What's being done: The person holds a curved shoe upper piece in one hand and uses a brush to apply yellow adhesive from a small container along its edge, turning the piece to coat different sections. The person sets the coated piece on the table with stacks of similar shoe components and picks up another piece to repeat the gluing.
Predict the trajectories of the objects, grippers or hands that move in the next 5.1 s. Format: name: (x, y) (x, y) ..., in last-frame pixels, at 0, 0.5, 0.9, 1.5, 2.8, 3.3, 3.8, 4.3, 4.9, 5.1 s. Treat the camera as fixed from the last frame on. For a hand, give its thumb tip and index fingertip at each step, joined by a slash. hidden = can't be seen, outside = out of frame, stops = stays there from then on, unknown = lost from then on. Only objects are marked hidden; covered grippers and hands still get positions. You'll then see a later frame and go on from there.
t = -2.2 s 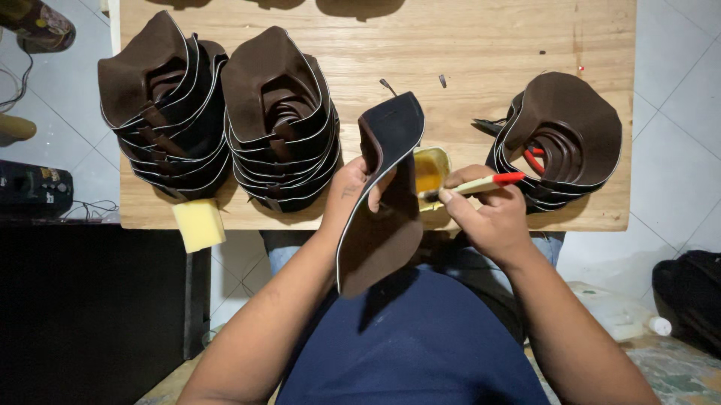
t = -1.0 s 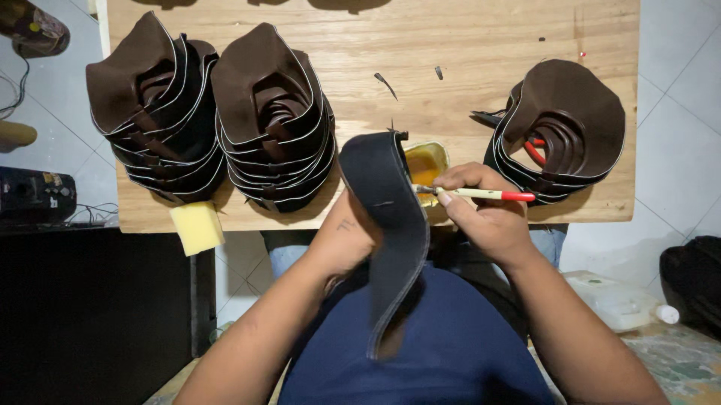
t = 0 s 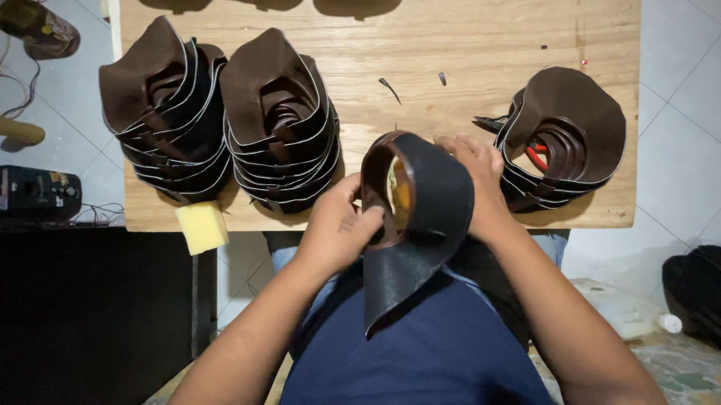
black shoe upper with brown lining: (415, 219) (358, 199) (379, 200) (409, 196) (378, 192) (366, 184) (360, 183) (351, 180) (343, 193) (328, 212)
cream glue brush with red tip: (475, 198) (477, 195) (481, 174) (478, 168) (472, 175) (477, 186) (484, 190) (475, 200) (480, 199) (487, 182)
left hand: (380, 212)/(384, 185) (375, 193)/(375, 182) (402, 196)/(407, 183) (401, 191)/(410, 176) (399, 196)/(405, 185) (401, 197)/(398, 178) (395, 192)/(387, 153) (392, 183)/(391, 159) (384, 181)/(396, 175) (372, 177)/(377, 165)
right hand: (433, 181)/(438, 146) (466, 198)/(468, 191) (459, 181)/(460, 172) (451, 177)/(450, 170) (451, 180)/(449, 172) (456, 192)/(452, 185) (458, 192)/(458, 185) (453, 206)/(451, 196) (457, 201)/(456, 191) (467, 187)/(464, 177)

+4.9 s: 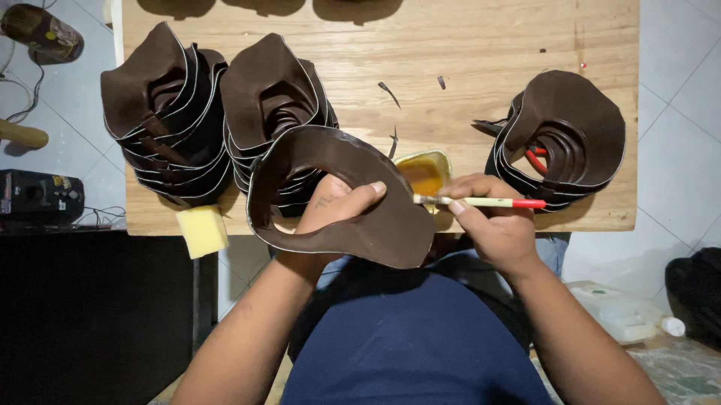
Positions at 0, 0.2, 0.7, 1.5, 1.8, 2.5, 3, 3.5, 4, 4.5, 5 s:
black shoe upper with brown lining: (341, 197) (326, 216) (296, 207) (337, 228) (344, 227) (339, 255) (338, 253) (335, 251) (331, 244) (341, 247) (352, 233)
cream glue brush with red tip: (479, 202) (486, 186) (462, 184) (480, 186) (471, 181) (492, 178) (493, 181) (486, 183) (484, 188) stops
left hand: (383, 185)/(395, 180) (370, 182)/(376, 169) (339, 182)/(350, 186) (381, 218)/(396, 227) (390, 214)/(394, 234) (390, 221)/(396, 242) (386, 216)/(406, 227) (384, 211)/(403, 218) (381, 214)/(397, 215) (386, 214)/(403, 227) (386, 187)/(407, 193)
right hand: (456, 205)/(455, 195) (466, 191)/(463, 180) (446, 192)/(454, 176) (453, 196)/(453, 184) (446, 191)/(444, 181) (465, 185)/(468, 177) (467, 186)/(471, 175) (457, 189)/(463, 181) (467, 191)/(467, 180) (458, 191)/(457, 180) (465, 192)/(465, 184)

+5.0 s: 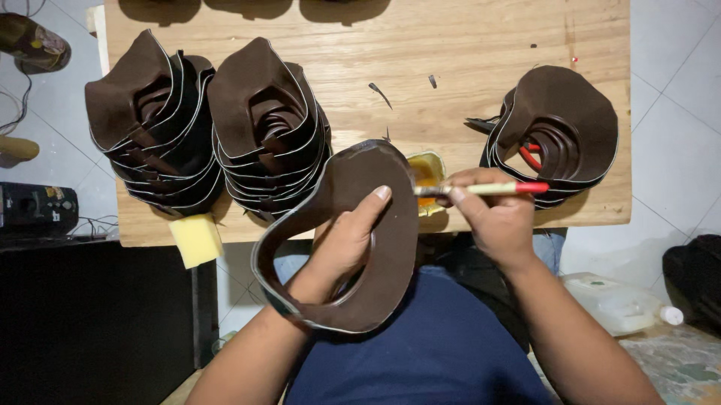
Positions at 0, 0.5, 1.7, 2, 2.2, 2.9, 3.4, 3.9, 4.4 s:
black shoe upper with brown lining: (347, 239) (358, 239) (383, 229) (339, 212) (351, 218) (359, 223) (358, 211) (363, 215) (364, 207)
cream glue brush with red tip: (481, 189) (485, 194) (446, 186) (476, 193) (495, 179) (486, 173) (484, 187) (477, 194) (474, 203)
left hand: (379, 191)/(401, 196) (379, 186)/(406, 202) (348, 217)/(334, 163) (365, 197)/(370, 186) (383, 214)/(388, 231) (394, 221)/(377, 237) (387, 204)/(371, 224) (395, 213)/(372, 220) (392, 205)/(370, 215)
right hand: (459, 193)/(459, 185) (458, 195)/(461, 183) (434, 194)/(439, 180) (463, 195)/(464, 187) (475, 185)/(472, 172) (460, 178)/(459, 163) (460, 194)/(458, 184) (451, 195)/(450, 182) (452, 206)/(449, 198)

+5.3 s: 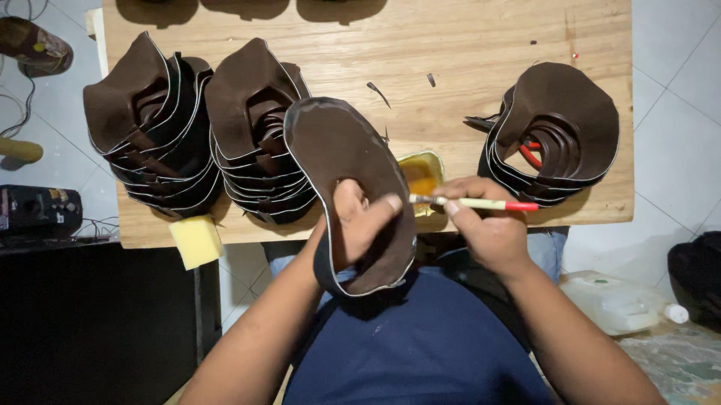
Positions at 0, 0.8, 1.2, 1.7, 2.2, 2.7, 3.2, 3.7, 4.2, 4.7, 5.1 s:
black shoe upper with brown lining: (353, 197) (360, 188) (360, 201) (354, 220) (346, 196) (353, 198) (344, 198) (338, 218) (354, 236) (339, 277) (309, 242)
cream glue brush with red tip: (473, 204) (462, 225) (468, 191) (498, 184) (464, 221) (454, 217) (452, 224) (443, 248) (441, 267) (462, 269) (477, 213)
left hand: (389, 199)/(376, 211) (387, 193)/(378, 193) (399, 217)/(404, 192) (388, 232)/(383, 211) (382, 202)/(375, 186) (386, 205)/(377, 182) (384, 198)/(380, 186) (374, 197)/(378, 175) (371, 191)/(375, 168) (362, 197)/(353, 181) (336, 178)/(336, 164)
right hand: (451, 208)/(448, 197) (439, 224)/(440, 212) (445, 195)/(443, 181) (476, 187)/(477, 171) (439, 222)/(439, 207) (431, 219)/(434, 208) (433, 229)/(432, 216) (424, 250)/(418, 234) (424, 269)/(414, 251) (438, 273)/(432, 256) (447, 230)/(450, 207)

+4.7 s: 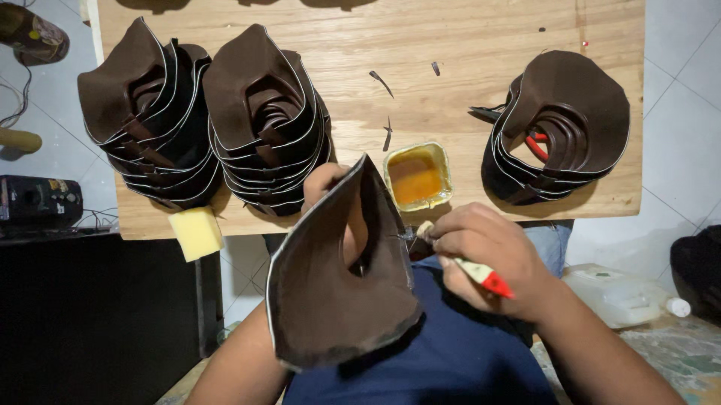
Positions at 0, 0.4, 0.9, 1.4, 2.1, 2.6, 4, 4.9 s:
black shoe upper with brown lining: (341, 270) (307, 236) (296, 195) (310, 189) (358, 101) outside outside outside
cream glue brush with red tip: (466, 263) (482, 205) (428, 104) (426, 124) stops
black shoe upper with brown lining: (568, 113) (568, 113) (568, 113) (568, 113) (568, 113) (568, 113) (598, 102) (545, 77)
left hand: (365, 189)/(355, 172) (338, 170)/(338, 155) (357, 180)/(364, 174) (363, 175)/(365, 189) (359, 159)/(365, 145) (366, 167)/(367, 152) (367, 167)/(371, 150) (386, 190)/(397, 174)
right hand: (441, 267)/(436, 249) (451, 223)/(455, 199) (426, 127)/(433, 122) (432, 188)/(425, 146) (410, 207)/(401, 180) outside (524, 172)/(533, 156) (511, 197)/(515, 193)

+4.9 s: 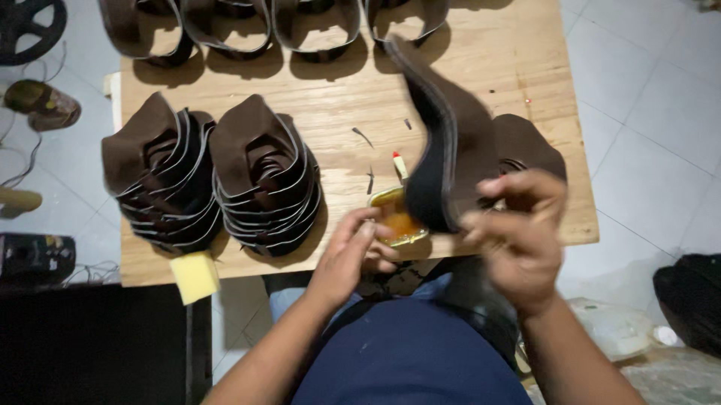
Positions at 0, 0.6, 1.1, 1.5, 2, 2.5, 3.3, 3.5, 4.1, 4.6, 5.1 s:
cream glue brush with red tip: (401, 169) (401, 169) (404, 160) (441, 141) (399, 188) (430, 204) (422, 200) (418, 202) (440, 210) (430, 216) (424, 227)
black shoe upper with brown lining: (448, 146) (304, 222) (302, 228) (299, 233) (302, 243) (299, 230) (335, 204) (356, 202) (336, 224) (360, 223) (370, 245)
left hand: (369, 230)/(378, 216) (350, 234)/(360, 221) (353, 242)/(361, 229) (356, 227)/(366, 235) (359, 232)/(373, 243) (341, 218)/(354, 218) (368, 219)/(374, 209) (371, 220)/(375, 217) (363, 205)/(364, 176) (376, 230)/(375, 208) (372, 227)/(369, 204)
right hand: (471, 229)/(472, 226) (444, 201)/(441, 207) (403, 160)/(395, 168) (427, 151)/(425, 151) (397, 196)/(402, 188) (424, 217)/(425, 202) (405, 209)/(407, 195) (401, 208)/(403, 194) (417, 219)/(421, 207) (408, 214)/(408, 201) (409, 238)/(409, 228)

